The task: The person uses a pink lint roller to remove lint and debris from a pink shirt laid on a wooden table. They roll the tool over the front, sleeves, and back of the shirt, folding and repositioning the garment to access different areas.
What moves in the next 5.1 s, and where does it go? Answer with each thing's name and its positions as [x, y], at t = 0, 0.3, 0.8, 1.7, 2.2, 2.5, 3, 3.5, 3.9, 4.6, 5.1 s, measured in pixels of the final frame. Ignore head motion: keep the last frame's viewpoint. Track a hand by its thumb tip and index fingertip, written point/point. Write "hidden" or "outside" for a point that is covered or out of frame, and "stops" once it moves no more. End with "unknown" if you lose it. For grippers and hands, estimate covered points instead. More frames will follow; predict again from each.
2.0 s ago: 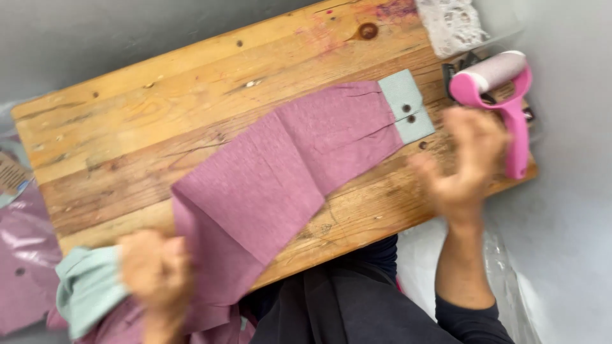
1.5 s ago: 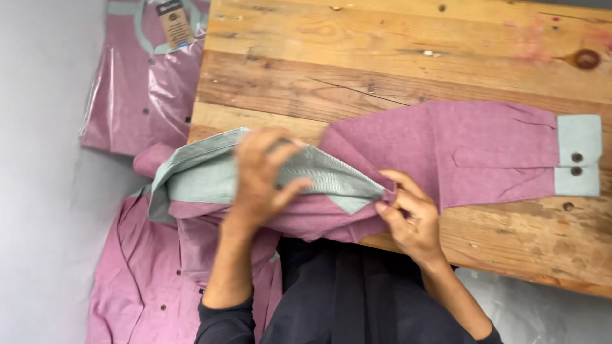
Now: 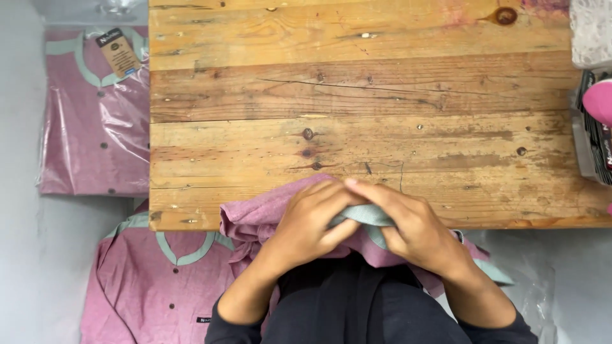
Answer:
pink lint roller: [600, 101] [600, 101] [600, 101] [600, 101] [600, 101] [548, 105] [484, 109] [499, 97] [204, 87] [416, 92] [215, 49]
pink shirt with gray-green yoke and cuffs: [339, 225] [378, 242] [416, 234] [420, 142] [419, 139] [410, 130] [405, 136] [398, 131] [408, 125] [398, 147] [411, 115]
left hand: [363, 222]/[365, 207] [361, 271]/[364, 261] [225, 297]/[208, 284] [241, 141]/[222, 106] [393, 267]/[416, 262] [228, 98]/[233, 83] [180, 92]/[183, 75] [143, 59]/[156, 35] [147, 77]/[129, 53] [155, 69]/[146, 74] [148, 74]/[138, 86]
right hand: [380, 218]/[352, 187] [471, 180]/[463, 159] unknown

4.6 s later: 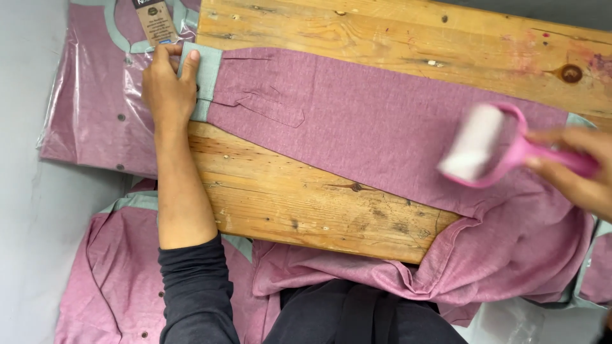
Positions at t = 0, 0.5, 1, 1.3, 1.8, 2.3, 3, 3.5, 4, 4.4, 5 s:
pink lint roller: [497, 148] [299, 63] [566, 145] [484, 98] [441, 88] [482, 119] [438, 118] [388, 135] [377, 142] [502, 179] [405, 133]
pink shirt with gray-green yoke and cuffs: [440, 186] [456, 155] [459, 182] [459, 186] [455, 184] [454, 189] [450, 189] [433, 194] [444, 209] [437, 187] [441, 201]
left hand: [194, 50]/[182, 53] [183, 53]/[170, 65] [176, 52]/[161, 65] [175, 48]/[157, 63] [175, 48]/[159, 62] [166, 50]/[163, 56] [170, 52]/[168, 46] [168, 49]/[168, 54] [159, 43]/[158, 61] [152, 36]/[149, 53] [154, 39]/[151, 58]
right hand: [524, 161]/[520, 132] [312, 72]/[305, 53] [590, 151]/[587, 127] [494, 101]/[487, 84] [456, 99]/[452, 78] [516, 144]/[504, 106] [480, 143]/[463, 112] [415, 153]/[403, 131] [399, 164]/[379, 141] [526, 197]/[510, 172] [404, 153]/[387, 131]

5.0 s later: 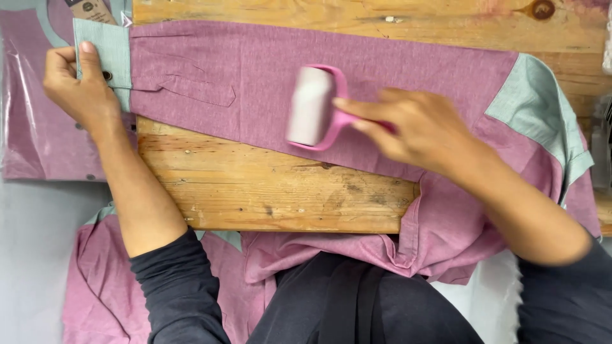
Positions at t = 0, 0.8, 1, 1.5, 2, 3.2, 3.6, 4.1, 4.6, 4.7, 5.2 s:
pink lint roller: [324, 109] [249, 110] [387, 134] [264, 47] [384, 62] [535, 87] [206, 42] [422, 73] [288, 97] [223, 94] [397, 131]
pink shirt with gray-green yoke and cuffs: [411, 170] [424, 133] [418, 164] [410, 152] [425, 158] [423, 152] [428, 122] [416, 154] [408, 171] [427, 138] [418, 170]
left hand: [84, 41]/[87, 62] [85, 42]/[90, 63] [89, 43]/[92, 64] [92, 43]/[97, 62] [93, 50]/[91, 61] [94, 45]/[96, 61] [84, 43]/[93, 57] [85, 44]/[92, 59] [91, 45]/[100, 55] [89, 44]/[99, 55] [78, 37]/[89, 56]
right hand: [356, 126]/[337, 105] [292, 122]/[267, 105] [436, 153]/[407, 125] [308, 59]/[284, 32] [428, 73]/[410, 54] [578, 82]/[560, 60] [235, 37]/[220, 37] [464, 83]/[452, 58] [340, 109]/[305, 95] [265, 103]/[238, 89] [449, 151]/[417, 128]

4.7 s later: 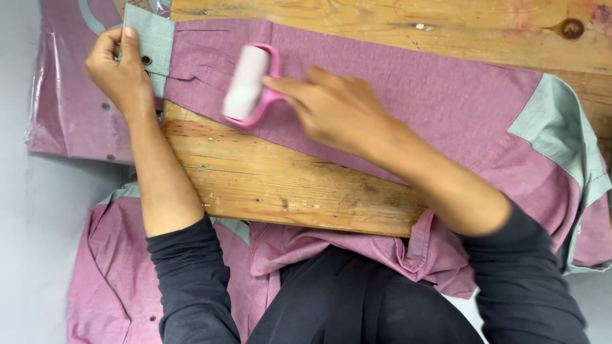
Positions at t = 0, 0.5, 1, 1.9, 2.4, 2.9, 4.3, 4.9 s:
pink lint roller: [255, 86] [420, 138] [323, 104] [283, 48] [419, 74] [409, 66] [256, 52] [443, 100]
pink shirt with gray-green yoke and cuffs: [445, 148] [433, 179] [427, 176] [426, 160] [430, 166] [426, 164] [413, 166] [424, 167]
left hand: [126, 28]/[135, 39] [117, 21]/[125, 39] [119, 24]/[127, 35] [122, 22]/[131, 33] stops
right hand: [295, 98]/[269, 82] [471, 161]/[441, 136] [361, 111]/[329, 105] [326, 67]/[306, 33] [463, 87]/[449, 62] [446, 66]/[428, 52] [287, 58]/[270, 48] [495, 122]/[467, 96]

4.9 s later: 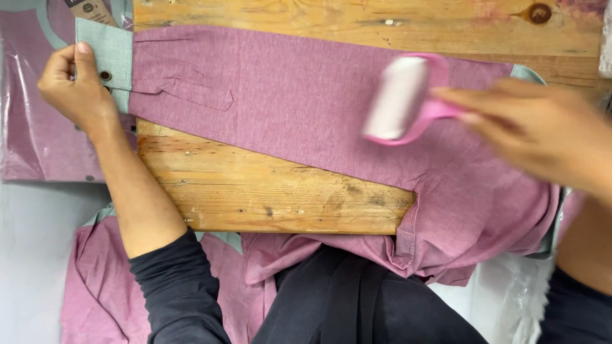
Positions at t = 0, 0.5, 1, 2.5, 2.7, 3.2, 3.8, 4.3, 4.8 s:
pink lint roller: [413, 100] [237, 106] [434, 153] [429, 82] [514, 98] [295, 45] [425, 94] [203, 51] [517, 93]
pink shirt with gray-green yoke and cuffs: [406, 164] [422, 144] [388, 153] [415, 160] [416, 159] [411, 161] [398, 162] [422, 133] [411, 159]
right hand: [464, 119]/[436, 95] [272, 118]/[249, 102] [478, 174]/[451, 145] [479, 94]/[459, 73] [566, 106]/[544, 84] [332, 53]/[312, 38] [474, 105]/[450, 83] [237, 53]/[215, 44] [570, 95]/[547, 71]

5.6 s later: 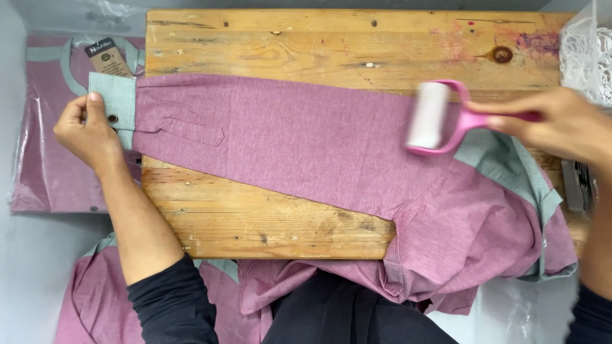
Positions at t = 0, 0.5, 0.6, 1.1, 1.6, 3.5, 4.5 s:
pink lint roller: [446, 118] [252, 116] [213, 106] [423, 171] outside outside outside
pink shirt with gray-green yoke and cuffs: [397, 186] [385, 193] [403, 166] [382, 193] [399, 193] [370, 146] [367, 186]
left hand: [95, 94]/[102, 101] [88, 92]/[98, 98] [89, 93]/[98, 98] [91, 98]/[99, 103] [303, 102]/[302, 86] [156, 51]/[149, 52] [210, 268]/[206, 260]
right hand: [486, 127]/[467, 106] [287, 123]/[273, 108] [245, 112]/[233, 98] [469, 193]/[447, 163] outside outside [536, 270]/[553, 268]

